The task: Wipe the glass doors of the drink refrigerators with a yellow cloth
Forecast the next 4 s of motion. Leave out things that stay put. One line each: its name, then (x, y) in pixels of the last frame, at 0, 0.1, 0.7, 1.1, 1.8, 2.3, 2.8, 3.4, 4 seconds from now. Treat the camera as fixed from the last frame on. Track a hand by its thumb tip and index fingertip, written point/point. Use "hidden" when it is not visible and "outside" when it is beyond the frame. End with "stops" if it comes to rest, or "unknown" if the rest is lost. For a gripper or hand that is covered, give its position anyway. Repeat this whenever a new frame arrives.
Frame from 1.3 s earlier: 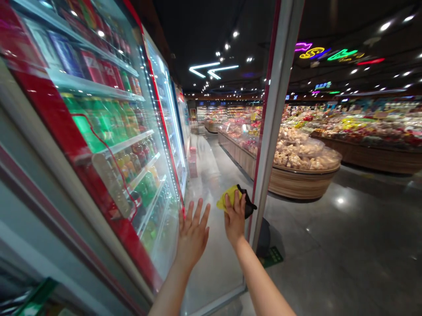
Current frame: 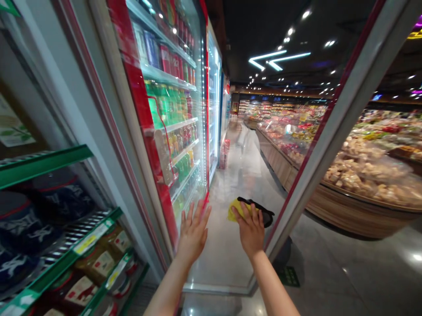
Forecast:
yellow and black cleaning cloth: (249, 212) (249, 208) (243, 211) (237, 215) (225, 216) (237, 222) (220, 225) (220, 224) (202, 221)
left hand: (204, 226)/(210, 208) (204, 226)/(210, 208) (198, 224)/(208, 207) (180, 239)/(190, 222) (192, 232)/(192, 226) (207, 231)/(195, 225) (203, 230)/(195, 219) (201, 233)/(191, 223) (185, 236)/(178, 231)
right hand: (242, 219)/(230, 208) (242, 215)/(232, 203) (235, 217)/(227, 205) (229, 222)/(219, 211) (215, 223)/(206, 215) (224, 224)/(218, 218) (207, 229)/(199, 223) (204, 226)/(199, 218) (189, 227)/(184, 217)

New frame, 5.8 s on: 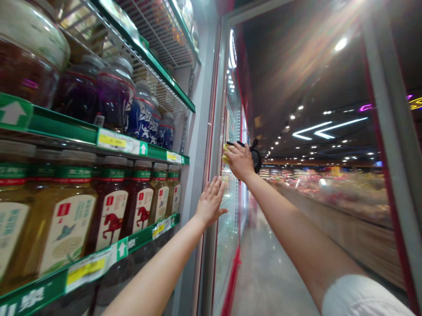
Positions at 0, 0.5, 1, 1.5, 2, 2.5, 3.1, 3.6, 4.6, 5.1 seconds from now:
yellow and black cleaning cloth: (241, 156) (235, 148) (237, 183) (244, 155) (255, 176) (277, 181) (301, 181) (329, 186) (386, 176) (381, 144)
left hand: (224, 209)/(226, 181) (224, 210)/(226, 184) (217, 203)/(216, 181) (222, 192)/(223, 172) (226, 192)/(227, 174) (242, 188)/(240, 171) (261, 189)/(259, 171) (275, 194)/(277, 173) (305, 199)/(312, 178) (310, 198)/(317, 177)
right hand: (228, 160)/(223, 157) (229, 151)/(221, 141) (226, 193)/(218, 185) (233, 162)/(227, 155) (243, 184)/(235, 176) (262, 186)/(257, 174) (285, 185)/(274, 176) (311, 186)/(301, 173) (366, 177)/(355, 160) (366, 145)/(358, 130)

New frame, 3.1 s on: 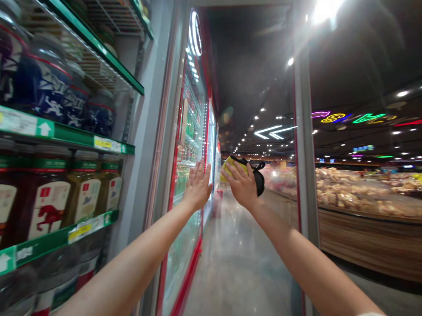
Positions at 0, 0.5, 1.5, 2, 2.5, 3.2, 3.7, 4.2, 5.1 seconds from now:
yellow and black cleaning cloth: (242, 175) (260, 177) (295, 169) (294, 146) (297, 206) (295, 181) (287, 189) (265, 188) (246, 172)
left hand: (210, 183)/(210, 166) (222, 186)/(224, 168) (245, 189)/(249, 171) (248, 189)/(252, 170) (246, 194)/(252, 175) (240, 194)/(246, 177) (225, 194)/(230, 176) (218, 196)/(223, 179) (196, 201)/(198, 182)
right hand: (230, 178)/(221, 170) (249, 178)/(242, 167) (284, 170)/(279, 157) (285, 146)/(283, 134) (288, 204)/(284, 189) (284, 181)/(277, 167) (274, 188)/(268, 178) (254, 196)/(245, 184) (235, 176)/(227, 164)

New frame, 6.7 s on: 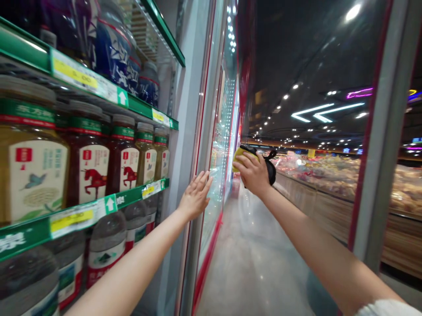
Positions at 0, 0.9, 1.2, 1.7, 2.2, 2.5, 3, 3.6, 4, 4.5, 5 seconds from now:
yellow and black cleaning cloth: (253, 164) (225, 181) (225, 159) (222, 200) (235, 186) (232, 192) (247, 196) (269, 188) (292, 203) (321, 204) (338, 202)
left hand: (207, 196)/(212, 178) (195, 203)/(203, 183) (197, 203)/(202, 183) (195, 212)/(204, 192) (196, 206)/(204, 185) (199, 203)/(208, 184) (216, 200)/(222, 182) (233, 197)/(240, 179) (241, 198)/(248, 179) (250, 198)/(258, 180) (264, 197)/(271, 179)
right hand: (237, 170)/(231, 167) (209, 185)/(207, 187) (212, 162)/(209, 161) (209, 207)/(204, 204) (223, 193)/(216, 186) (222, 199)/(213, 192) (237, 200)/(227, 193) (256, 192)/(249, 182) (280, 202)/(271, 193) (306, 199)/(301, 186) (322, 199)/(318, 184)

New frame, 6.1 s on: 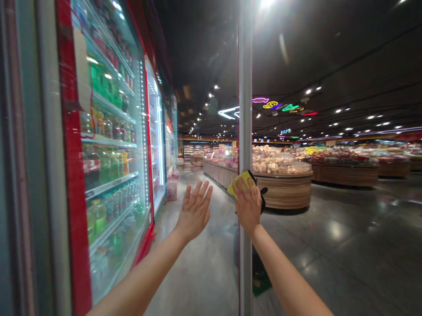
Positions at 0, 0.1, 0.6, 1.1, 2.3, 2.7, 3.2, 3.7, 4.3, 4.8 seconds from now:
yellow and black cleaning cloth: (246, 190) (246, 196) (244, 152) (246, 226) (219, 199) (220, 201) (215, 195) (210, 199) (197, 203) (183, 214)
left hand: (208, 208)/(214, 188) (208, 209)/(216, 189) (213, 205)/(222, 187) (206, 223)/(213, 203) (185, 237)/(191, 215) (170, 244)/(176, 222) (153, 248)/(159, 226) (146, 254)/(152, 230) (130, 264)/(135, 239) (108, 276)/(114, 246)
right hand: (239, 194)/(232, 181) (240, 199)/(233, 187) (241, 153)/(237, 142) (243, 226)/(237, 214) (212, 205)/(211, 189) (212, 204)/(211, 189) (205, 198)/(203, 185) (202, 206)/(192, 196) (185, 209)/(176, 201) (169, 222)/(157, 218)

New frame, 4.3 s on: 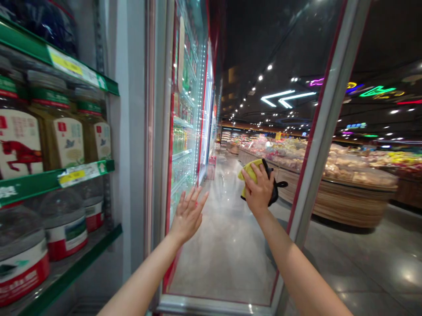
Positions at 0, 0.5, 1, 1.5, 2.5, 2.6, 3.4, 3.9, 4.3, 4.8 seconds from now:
yellow and black cleaning cloth: (258, 180) (246, 186) (230, 197) (218, 201) (183, 197) (181, 191) (174, 191) (176, 225) (184, 205) (186, 198)
left hand: (201, 211)/(208, 194) (187, 213)/(194, 195) (178, 220)/(184, 200) (169, 225)/(177, 204) (150, 235)/(159, 211) (151, 233)/(159, 209) (154, 244)/(158, 219) (147, 270)/(155, 240) (154, 255)/(158, 228) (159, 244)/(160, 221)
right hand: (247, 182)/(240, 173) (233, 189)/(224, 184) (215, 203)/(208, 200) (203, 209)/(196, 207) (166, 204)/(160, 203) (165, 197)/(158, 195) (163, 204)/(146, 199) (167, 240)/(151, 239) (172, 214)/(164, 208) (173, 207)/(165, 201)

